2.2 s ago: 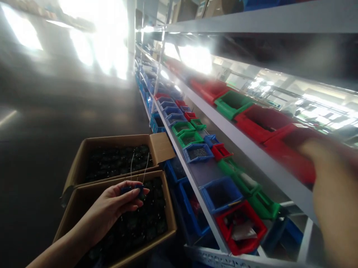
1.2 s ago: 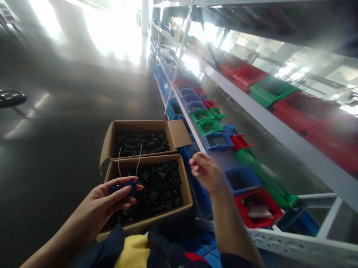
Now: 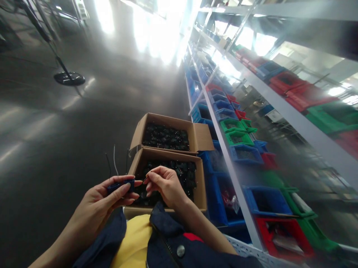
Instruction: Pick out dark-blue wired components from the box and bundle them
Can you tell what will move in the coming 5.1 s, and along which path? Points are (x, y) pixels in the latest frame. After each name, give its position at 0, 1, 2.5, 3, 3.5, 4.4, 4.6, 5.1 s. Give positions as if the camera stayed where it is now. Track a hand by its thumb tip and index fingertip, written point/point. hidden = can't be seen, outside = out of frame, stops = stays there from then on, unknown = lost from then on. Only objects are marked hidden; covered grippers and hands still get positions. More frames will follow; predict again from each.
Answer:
bunch of dark-blue wired components: (121, 187) (137, 200) (140, 192) (138, 190) (135, 192) (140, 201) stops
left hand: (133, 188)/(132, 179) (144, 199)/(146, 195) (152, 191)/(148, 186) (151, 189)/(145, 185) (145, 190)/(140, 185) (147, 200)/(145, 197) stops
right hand: (151, 173)/(150, 176) (178, 157)/(178, 161) (159, 176)/(160, 179) (150, 182)/(153, 183) (164, 176)/(156, 173) (164, 176)/(162, 174) (165, 173)/(160, 169) (170, 170)/(171, 169)

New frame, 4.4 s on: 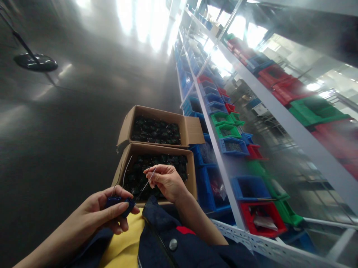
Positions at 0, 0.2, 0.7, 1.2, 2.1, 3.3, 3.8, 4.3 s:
bunch of dark-blue wired components: (120, 204) (120, 204) (121, 207) (121, 205) (122, 200) (125, 210) (126, 220) (126, 221)
left hand: (129, 202)/(128, 197) (130, 201)/(129, 197) (131, 203)/(129, 199) (131, 202)/(129, 199) (133, 197)/(132, 182) (135, 207)/(134, 202) (134, 219)/(133, 211) (136, 220)/(133, 211)
right hand: (148, 175)/(147, 172) (149, 172)/(144, 167) (155, 168)/(157, 166) (155, 167)/(155, 166) (138, 188)/(139, 184) (145, 169)/(145, 169) (157, 155)/(160, 160) (156, 159)/(160, 164)

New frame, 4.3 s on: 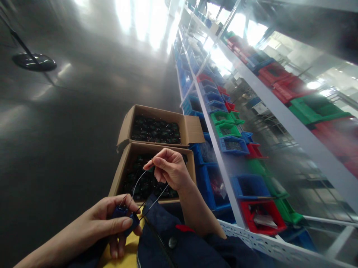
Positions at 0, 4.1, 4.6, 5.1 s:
bunch of dark-blue wired components: (125, 219) (198, 199) (45, 265) hidden
left hand: (135, 218)/(133, 210) (200, 207)/(194, 199) outside/(77, 246) outside
right hand: (155, 157)/(159, 163) (232, 152)/(225, 150) (36, 173)/(61, 171) unknown

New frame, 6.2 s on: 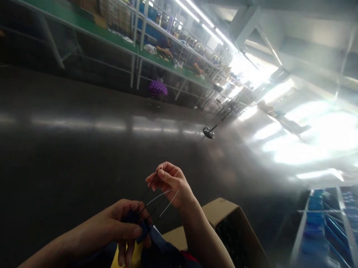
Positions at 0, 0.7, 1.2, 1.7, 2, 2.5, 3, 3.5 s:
bunch of dark-blue wired components: (137, 224) (95, 128) (88, 74) (42, 34) (14, 4) outside outside outside
left hand: (146, 230)/(148, 224) (101, 129)/(106, 136) (94, 75)/(98, 84) (46, 32)/(54, 42) (17, 2)/(27, 15) outside outside outside
right hand: (160, 170)/(160, 172) (100, 96)/(104, 103) (81, 60)/(84, 64) (35, 23)/(39, 31) outside outside outside outside

